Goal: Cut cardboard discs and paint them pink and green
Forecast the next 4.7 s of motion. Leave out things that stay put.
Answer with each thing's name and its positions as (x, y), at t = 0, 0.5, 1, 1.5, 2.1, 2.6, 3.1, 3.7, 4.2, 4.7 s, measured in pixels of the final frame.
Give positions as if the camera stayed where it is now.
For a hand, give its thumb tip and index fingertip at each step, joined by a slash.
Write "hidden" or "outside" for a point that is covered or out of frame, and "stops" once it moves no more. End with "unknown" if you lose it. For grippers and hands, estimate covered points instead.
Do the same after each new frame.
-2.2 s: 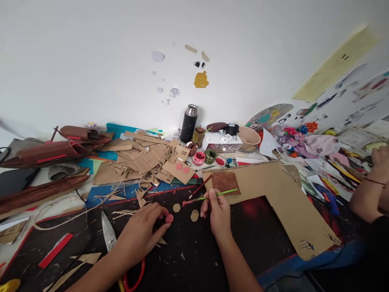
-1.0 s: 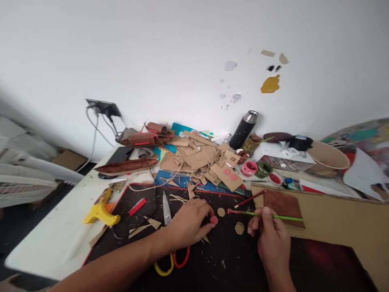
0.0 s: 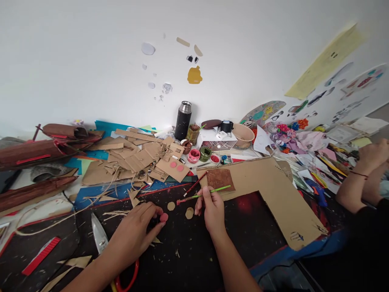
cardboard disc with one pink side: (164, 217) (164, 217) (164, 217) (164, 217) (165, 217) (164, 216) (163, 203) (162, 201) stops
left hand: (164, 219)/(162, 217) (164, 219)/(162, 216) (164, 219)/(162, 216) (164, 219)/(162, 216) (165, 219)/(162, 216) (165, 216)/(161, 217) (165, 203)/(160, 204) (162, 202)/(159, 201) (160, 203)/(159, 202) (155, 204)/(160, 199)

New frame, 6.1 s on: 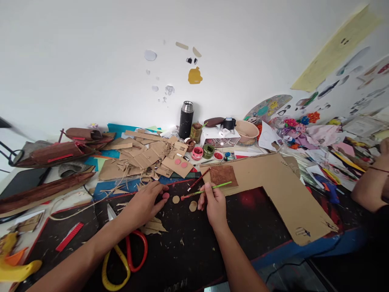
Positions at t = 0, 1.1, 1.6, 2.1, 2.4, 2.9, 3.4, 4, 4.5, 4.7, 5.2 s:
cardboard disc with one pink side: (166, 195) (165, 194) (165, 195) (165, 195) (165, 195) (167, 193) (167, 188) (164, 183) (167, 188) (168, 195) (178, 199)
left hand: (166, 196)/(166, 194) (166, 196)/(166, 195) (164, 197)/(165, 195) (165, 196)/(164, 195) (167, 196)/(165, 196) (167, 193)/(166, 194) (167, 188)/(166, 189) (167, 181)/(164, 185) (168, 185)/(162, 190) (169, 191)/(163, 196) (176, 195)/(172, 200)

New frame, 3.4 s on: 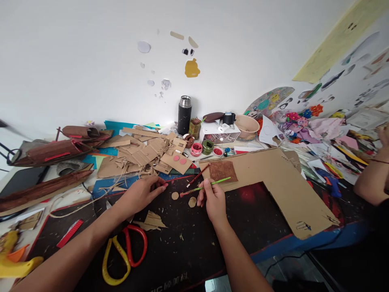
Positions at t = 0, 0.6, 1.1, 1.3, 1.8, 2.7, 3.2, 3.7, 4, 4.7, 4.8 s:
green-handled paintbrush: (205, 187) (205, 186) (205, 187) (205, 187) (206, 187) (206, 187) (207, 187) (208, 187) (208, 187) (209, 146) (208, 145)
cardboard disc with one pink side: (165, 185) (163, 180) (166, 185) (166, 192) (177, 195) (170, 192) stops
left hand: (166, 185)/(165, 186) (166, 178)/(163, 181) (166, 182)/(161, 186) (167, 188)/(162, 193) (175, 192)/(171, 196) (172, 194)/(172, 190) (175, 194)/(180, 187) (171, 195)/(172, 192) stops
right hand: (206, 178)/(200, 188) (206, 178)/(200, 187) (206, 178)/(199, 187) (206, 178)/(200, 187) (205, 178)/(199, 187) (207, 178)/(201, 188) (210, 178)/(203, 187) (210, 179)/(204, 188) (212, 178)/(205, 187) (212, 129)/(209, 140) (211, 127)/(208, 138)

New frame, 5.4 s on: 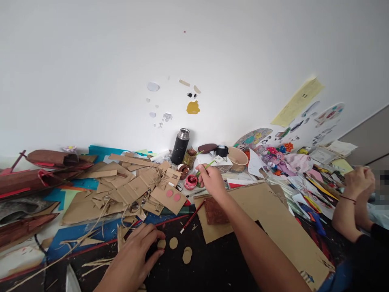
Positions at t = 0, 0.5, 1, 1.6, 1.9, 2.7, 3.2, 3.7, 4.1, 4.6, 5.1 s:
right hand: (199, 165)/(195, 171) (197, 175)/(193, 175) (202, 176)/(196, 175) (193, 150)/(193, 155) (194, 140)/(194, 150) (193, 144)/(193, 153) stops

